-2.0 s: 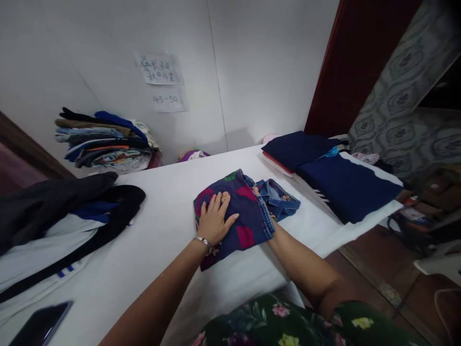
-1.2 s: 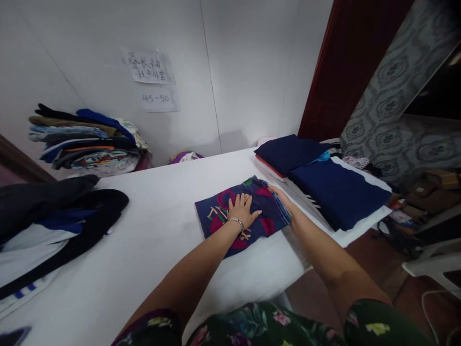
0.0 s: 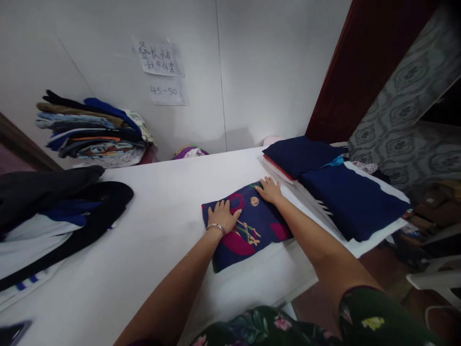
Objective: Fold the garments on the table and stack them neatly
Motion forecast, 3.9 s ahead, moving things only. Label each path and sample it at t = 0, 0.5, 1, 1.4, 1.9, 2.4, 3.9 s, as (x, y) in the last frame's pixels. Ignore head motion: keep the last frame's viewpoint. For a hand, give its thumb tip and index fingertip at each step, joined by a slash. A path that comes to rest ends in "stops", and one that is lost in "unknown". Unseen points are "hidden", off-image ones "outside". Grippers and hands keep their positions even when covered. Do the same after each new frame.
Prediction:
left hand: (240, 209)/(229, 201) (239, 210)/(229, 200) (239, 209)/(229, 202) (240, 208)/(230, 201) (248, 256)/(245, 228) (233, 254)/(244, 232) (239, 256)/(244, 234)
right hand: (254, 186)/(257, 181) (250, 183)/(255, 186) (251, 184)/(252, 179) (267, 194)/(264, 190) (297, 240)/(288, 220) (291, 218)/(282, 217) (243, 215)/(245, 200)

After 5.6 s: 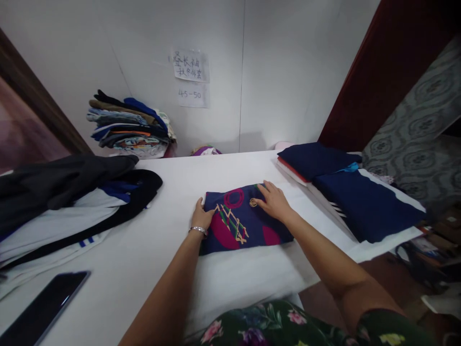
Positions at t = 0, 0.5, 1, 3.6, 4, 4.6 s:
left hand: (216, 210)/(202, 198) (214, 211)/(203, 198) (214, 211)/(205, 199) (213, 233)/(208, 227) unknown
right hand: (256, 198)/(258, 185) (257, 185)/(263, 187) (251, 185)/(252, 183) (276, 249)/(276, 226) (294, 240)/(280, 225) (278, 239)/(264, 222)

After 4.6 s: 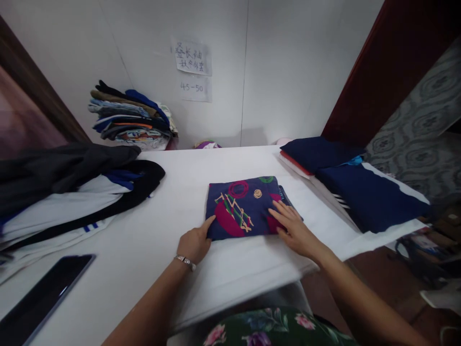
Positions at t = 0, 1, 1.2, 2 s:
left hand: (205, 238)/(212, 216) (222, 200)/(215, 192) (237, 196)/(229, 189) (223, 193)/(219, 199)
right hand: (281, 227)/(267, 211) (245, 196)/(249, 185) (246, 194)/(249, 184) (259, 186)/(263, 180)

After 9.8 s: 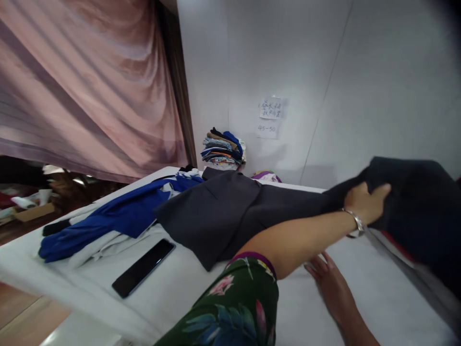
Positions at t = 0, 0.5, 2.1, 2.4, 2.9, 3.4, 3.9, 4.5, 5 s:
dark gray blazer: (249, 211) (273, 227) (272, 286) (275, 285) (278, 279) (276, 245) (267, 255) stops
left hand: (388, 189)/(373, 192) (349, 234)/(349, 232) (210, 249)/(207, 246) (243, 190)/(243, 190) (243, 204)/(238, 198) (240, 160)/(238, 159) (250, 211)/(250, 203) (259, 314)/(265, 286) outside/(281, 300)
right hand: (329, 262)/(321, 250) (348, 267)/(346, 262) (393, 326)/(401, 342) (377, 240)/(371, 238) (333, 250)/(333, 247) (389, 182)/(389, 183) (326, 244)/(322, 237) (358, 298)/(372, 286) (340, 295)/(339, 281)

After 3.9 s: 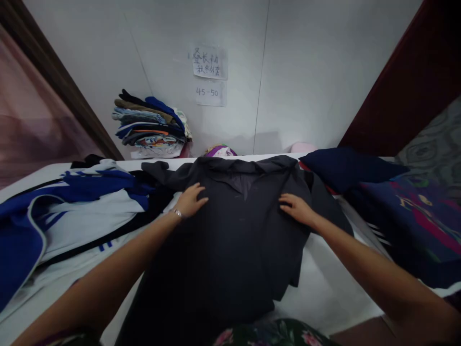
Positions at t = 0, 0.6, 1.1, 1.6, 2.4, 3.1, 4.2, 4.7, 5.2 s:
dark gray blazer: (234, 235) (235, 235) (237, 236) (236, 236) (244, 247) (255, 251) (251, 243) (244, 248) (246, 247)
left hand: (206, 198)/(204, 188) (235, 296)/(236, 266) (263, 330)/(253, 270) (252, 295)/(252, 271) (233, 287)/(235, 270) (165, 262)/(159, 251) (157, 276)/(148, 286) (157, 288)/(147, 285) (230, 236)/(227, 225)
right hand: (281, 205)/(278, 200) (307, 239)/(313, 225) (297, 245)/(294, 233) (300, 249)/(298, 233) (341, 268)/(341, 246) (260, 278)/(246, 259) (250, 262)/(244, 244) (250, 262)/(243, 243) (253, 228)/(248, 222)

